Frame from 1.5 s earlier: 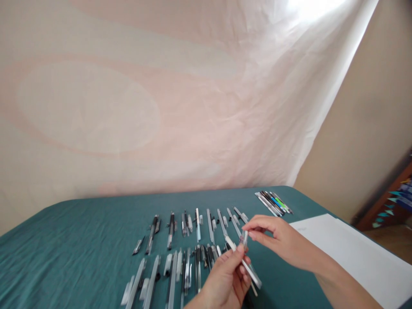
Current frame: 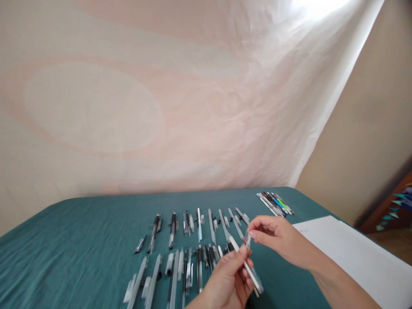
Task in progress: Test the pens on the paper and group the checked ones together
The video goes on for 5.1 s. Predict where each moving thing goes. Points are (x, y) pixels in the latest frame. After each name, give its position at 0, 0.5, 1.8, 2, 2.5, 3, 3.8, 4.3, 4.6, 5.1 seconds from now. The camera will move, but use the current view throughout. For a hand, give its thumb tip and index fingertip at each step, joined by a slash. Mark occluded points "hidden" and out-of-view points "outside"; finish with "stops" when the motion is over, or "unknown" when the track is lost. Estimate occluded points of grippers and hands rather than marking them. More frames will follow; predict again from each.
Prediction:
small clear pen plunger: (249, 233) (253, 230) hidden hidden hidden hidden hidden hidden hidden (261, 249)
right hand: (252, 233)/(251, 236) (254, 224)/(253, 225) (247, 234)/(250, 242) (246, 236)/(249, 243) (265, 246)/(271, 254) (272, 256)/(266, 261) (269, 257)/(257, 249) (241, 230)/(245, 238) (237, 233)/(242, 241) (249, 226)/(244, 224)

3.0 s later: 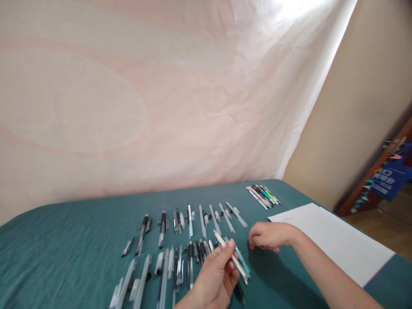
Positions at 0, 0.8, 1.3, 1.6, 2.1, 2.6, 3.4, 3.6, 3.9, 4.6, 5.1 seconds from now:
right hand: (258, 246)/(254, 251) (255, 247)/(245, 241) (227, 224)/(232, 231) (224, 228)/(229, 235) (235, 220)/(231, 218) (237, 223)/(237, 224) (245, 228)/(245, 227) (251, 232)/(248, 232) (248, 233)/(247, 235) (246, 233)/(248, 237) (245, 235)/(246, 238)

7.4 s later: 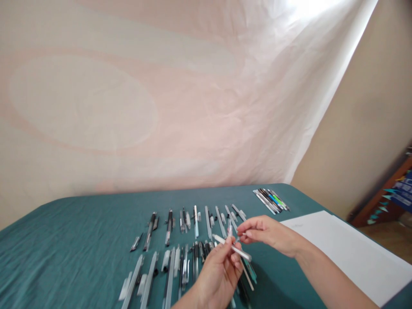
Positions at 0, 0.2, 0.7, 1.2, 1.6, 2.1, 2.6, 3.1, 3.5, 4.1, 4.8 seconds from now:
clear pen top with clip: (230, 232) (231, 233) (233, 233) (235, 234) (232, 233) (233, 234) (230, 232) (231, 231) (238, 237) stops
small clear pen plunger: (243, 235) (242, 238) (243, 240) (242, 240) (242, 240) (243, 239) (240, 237) (238, 236) (240, 226) (238, 229) hidden
left hand: (231, 239)/(234, 241) (232, 239)/(236, 242) (233, 241)/(239, 242) (235, 242)/(239, 245) (233, 241)/(238, 242) (234, 241)/(237, 242) (232, 241)/(236, 241) (232, 240)/(236, 241) (238, 246)/(241, 250) (239, 245)/(241, 248) (238, 243)/(243, 247)
right hand: (245, 236)/(239, 234) (246, 238)/(238, 234) (246, 238)/(236, 225) (244, 239)/(233, 224) (245, 240)/(237, 228) (246, 237)/(239, 226) (241, 241)/(236, 228) (240, 235)/(238, 234) (244, 225)/(241, 223) (241, 228)/(234, 228) (239, 233)/(234, 228)

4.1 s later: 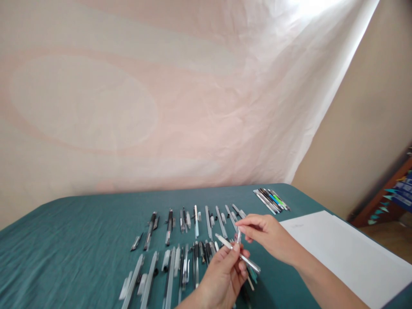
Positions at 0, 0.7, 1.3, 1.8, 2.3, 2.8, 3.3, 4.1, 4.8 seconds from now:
white pen: (238, 253) (238, 253) (217, 230) (210, 223) (211, 225) (212, 226) (211, 227) (210, 226) (214, 228)
clear pen top with clip: (238, 237) (238, 236) (243, 227) (235, 227) (234, 228) (232, 227) (229, 227) (227, 231) (232, 233)
left hand: (239, 245)/(242, 248) (238, 243)/(243, 247) (219, 226)/(221, 224) (214, 222)/(212, 220) (215, 225)/(212, 222) (212, 226)/(211, 223) (211, 228)/(210, 224) (213, 225)/(213, 223) (215, 227)/(216, 223)
right hand: (241, 229)/(235, 229) (239, 234)/(235, 228) (242, 222)/(237, 222) (237, 227)/(236, 227) (232, 229)/(230, 229) (233, 230)/(229, 225) (232, 229)/(226, 225) (231, 232)/(223, 227) (234, 225)/(234, 248)

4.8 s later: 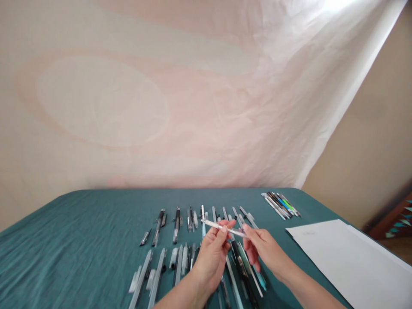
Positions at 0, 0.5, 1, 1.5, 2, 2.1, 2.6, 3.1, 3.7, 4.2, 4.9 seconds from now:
white pen: (225, 228) (224, 228) (223, 227) (226, 227) (223, 226) (223, 226) (224, 226) (224, 225) (225, 224) (226, 223) (228, 220)
clear pen top with clip: (243, 235) (243, 234) (243, 232) (243, 234) (240, 231) (240, 231) (242, 231) (241, 230) (243, 230) (246, 230) (249, 228)
left hand: (226, 227)/(227, 224) (223, 226)/(223, 224) (224, 226)/(224, 223) (229, 229)/(227, 220) (226, 227)/(224, 222) (226, 228)/(224, 223) (225, 226)/(224, 224) (229, 226)/(227, 221) (227, 225)/(225, 220) (226, 223)/(225, 218) (227, 221)/(224, 215)
right hand: (246, 226)/(245, 251) (244, 237)/(240, 236) (245, 237)/(240, 236) (245, 233)/(245, 243) (243, 237)/(243, 239) (244, 233)/(244, 242) (247, 237)/(242, 235) (249, 226)/(246, 237) (247, 230)/(243, 231) (248, 237)/(243, 234) (251, 235)/(246, 230)

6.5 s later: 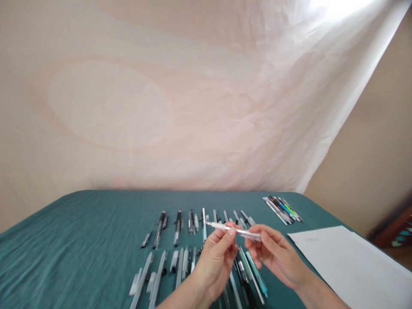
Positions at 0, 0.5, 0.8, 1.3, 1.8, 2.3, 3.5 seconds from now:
white pen: (234, 231) (237, 229) (236, 232) (235, 230) (226, 231) (232, 236) (247, 237)
clear pen top with clip: (254, 237) (257, 235) (257, 236) (255, 235) (242, 242) (243, 251) (251, 263)
left hand: (234, 230)/(234, 226) (232, 230)/(233, 227) (236, 231)/(241, 235) (235, 229)/(239, 232) (227, 226)/(234, 230) (232, 232)/(240, 239) (256, 251)/(257, 256)
right hand: (260, 234)/(250, 232) (263, 233)/(247, 229) (263, 235)/(244, 230) (262, 231)/(245, 231) (248, 242)/(234, 229) (250, 258)/(242, 225) (253, 273)/(235, 239)

